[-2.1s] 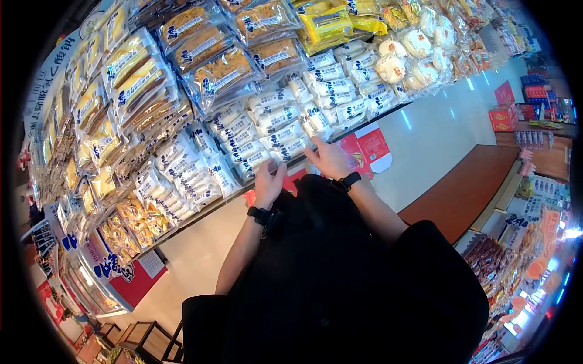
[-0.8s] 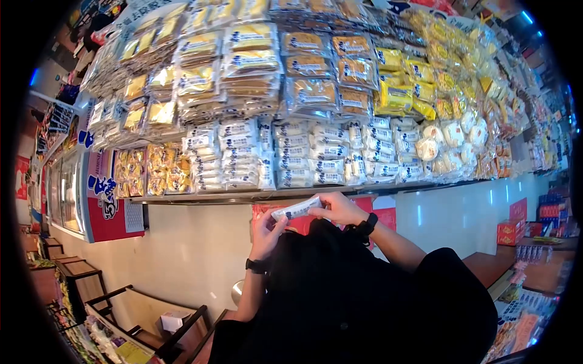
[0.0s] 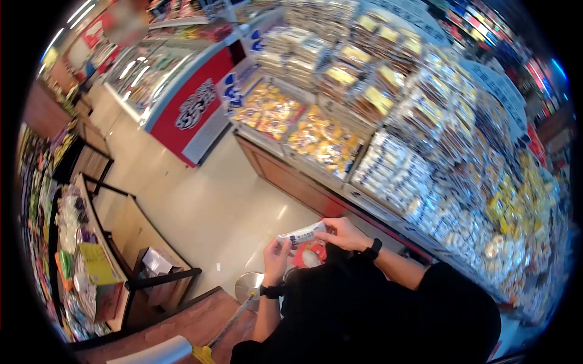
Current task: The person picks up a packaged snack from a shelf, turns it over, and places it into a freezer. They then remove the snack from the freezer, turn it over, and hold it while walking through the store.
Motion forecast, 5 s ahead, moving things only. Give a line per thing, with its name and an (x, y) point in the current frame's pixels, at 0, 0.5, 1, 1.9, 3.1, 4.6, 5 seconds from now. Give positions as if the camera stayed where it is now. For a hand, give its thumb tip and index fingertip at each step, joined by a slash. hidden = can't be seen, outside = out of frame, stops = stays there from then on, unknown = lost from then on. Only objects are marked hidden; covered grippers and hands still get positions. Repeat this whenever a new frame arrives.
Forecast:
small white snack packet with blue print: (302, 235) (207, 205) (136, 193) (111, 146) (140, 95) (134, 92) hidden
left hand: (288, 239)/(292, 240) (196, 217)/(202, 217) (135, 207)/(139, 207) (108, 154)/(110, 155) (138, 95)/(139, 97) (130, 100)/(131, 101) (126, 129)/(129, 130)
right hand: (317, 235)/(318, 233) (213, 199)/(217, 201) (140, 176)/(146, 180) (117, 139)/(120, 139) (143, 98)/(145, 100) (130, 110)/(132, 113) (121, 147)/(122, 152)

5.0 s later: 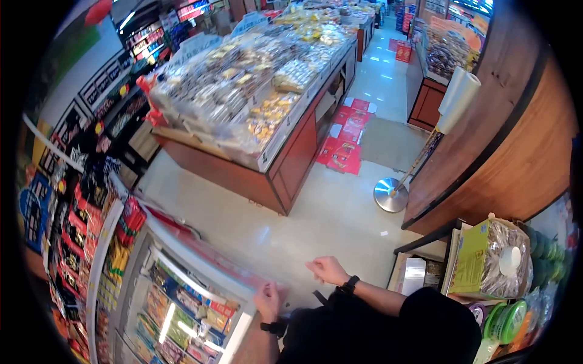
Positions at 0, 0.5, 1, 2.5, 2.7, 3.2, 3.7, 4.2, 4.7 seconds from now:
left hand: (273, 282)/(272, 284) (343, 219)/(356, 230) (346, 152)/(358, 163) (366, 96)/(366, 99) (373, 91)/(375, 92) (375, 70)/(376, 75) (351, 60)/(355, 65) (342, 54)/(346, 57) (323, 50)/(323, 53)
right hand: (309, 266)/(313, 272) (353, 216)/(349, 228) (357, 151)/(353, 159) (381, 83)/(379, 88) (389, 79)/(387, 84) (387, 69)/(385, 74) (367, 56)/(366, 60) (351, 46)/(351, 49) (332, 45)/(332, 48)

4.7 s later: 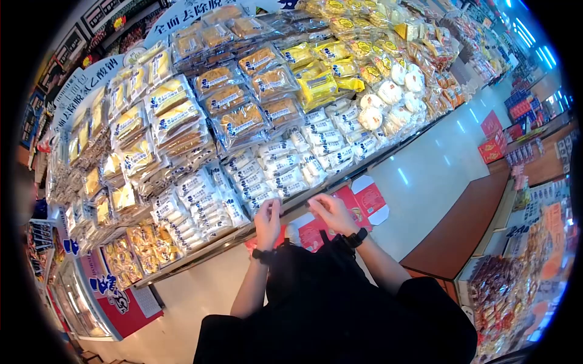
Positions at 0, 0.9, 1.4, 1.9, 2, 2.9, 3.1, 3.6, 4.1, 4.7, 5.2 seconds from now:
small white snack packet with blue print: (281, 163) (276, 152) (281, 159) (285, 184) (281, 190) (218, 312) (211, 327) (178, 354) outside (131, 361) (120, 359)
left hand: (277, 202)/(279, 201) (264, 150)/(261, 156) (273, 159)/(276, 162) (275, 187)/(280, 187) (269, 197)/(273, 196) (219, 333)/(214, 326) (217, 343)/(212, 336) (176, 357)/(177, 355) outside outside outside/(125, 362)
right hand: (312, 203)/(311, 203) (288, 154)/(294, 140) (301, 149)/(299, 143) (301, 162)/(304, 168) (294, 167)/(296, 173) (207, 304)/(210, 302) (194, 326)/(197, 323) (176, 354)/(176, 352) (149, 363)/(150, 362) (122, 358)/(123, 356) (110, 356)/(112, 355)

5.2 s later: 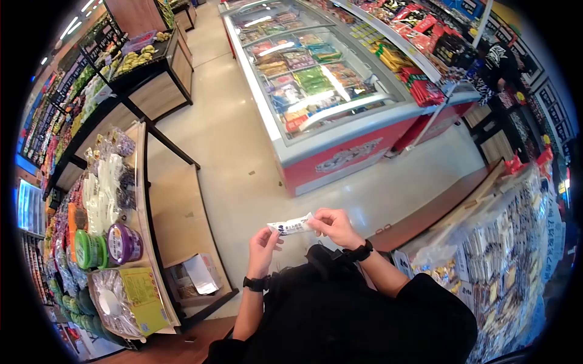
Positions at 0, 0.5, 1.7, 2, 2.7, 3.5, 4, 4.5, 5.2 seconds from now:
small white snack packet with blue print: (291, 226) (229, 180) (254, 96) (274, 86) (298, 85) (297, 79) hidden hidden hidden
left hand: (276, 232)/(279, 230) (219, 198)/(223, 197) (244, 94)/(244, 96) (265, 83)/(266, 84) (290, 80)/(294, 82) (281, 74)/(284, 76) (260, 143)/(265, 146) (246, 228)/(254, 232) (317, 326)/(319, 327)
right hand: (310, 221)/(312, 224) (240, 168)/(245, 171) (266, 102)/(268, 104) (282, 95)/(288, 96) (301, 90)/(304, 95) (296, 91)/(300, 95) (255, 152)/(262, 155) (240, 237)/(248, 238) (307, 334)/(310, 332)

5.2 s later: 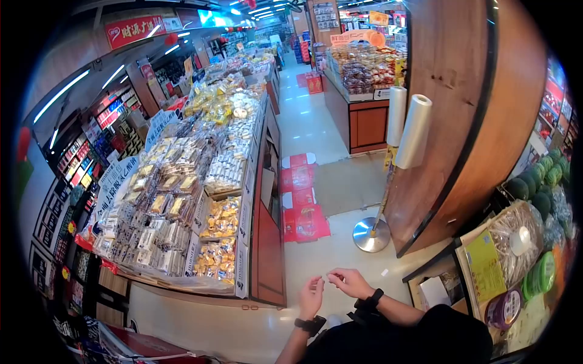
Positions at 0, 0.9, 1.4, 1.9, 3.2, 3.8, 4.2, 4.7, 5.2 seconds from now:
left hand: (322, 281)/(321, 277) (307, 197)/(305, 198) (311, 163)/(311, 164) (292, 156)/(292, 155) (270, 119)/(270, 121) (244, 131)/(246, 133) (236, 138)/(233, 143) (236, 138)/(235, 143) (239, 131)/(239, 134)
right hand: (331, 277)/(329, 276) (323, 183)/(323, 183) (326, 146)/(328, 150) (288, 137)/(291, 139) (278, 117)/(278, 118) (253, 122)/(253, 123) (240, 132)/(238, 134) (238, 129)/(237, 135) (242, 128)/(246, 132)

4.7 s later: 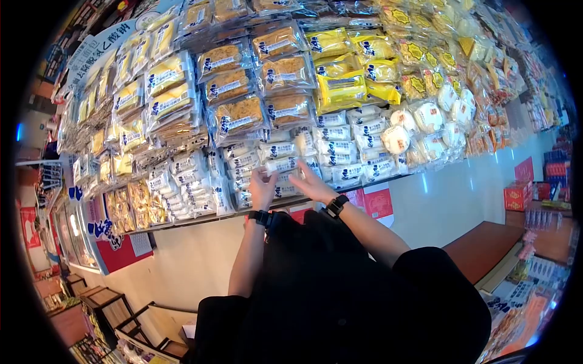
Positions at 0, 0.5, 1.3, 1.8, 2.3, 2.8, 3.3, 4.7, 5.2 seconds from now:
small white snack packet with blue print: (281, 165) (271, 184) (195, 270) (180, 304) (150, 308) (141, 321) (118, 305) (99, 304) (89, 292)
left hand: (276, 172)/(267, 171) (266, 192)/(264, 192) (183, 294)/(184, 288) (173, 314)/(176, 310) (151, 320)/(154, 318) (144, 329)/(146, 328) (118, 313)/(120, 312) (99, 309)/(100, 307) (88, 296)/(88, 294)
right hand: (290, 177)/(298, 161) (284, 195)/(285, 200) (186, 279)/(189, 276) (173, 309)/(171, 304) (139, 306)/(145, 305) (129, 316)/(132, 315) (110, 304)/(113, 303) (94, 303)/(96, 302) (85, 292)/(87, 292)

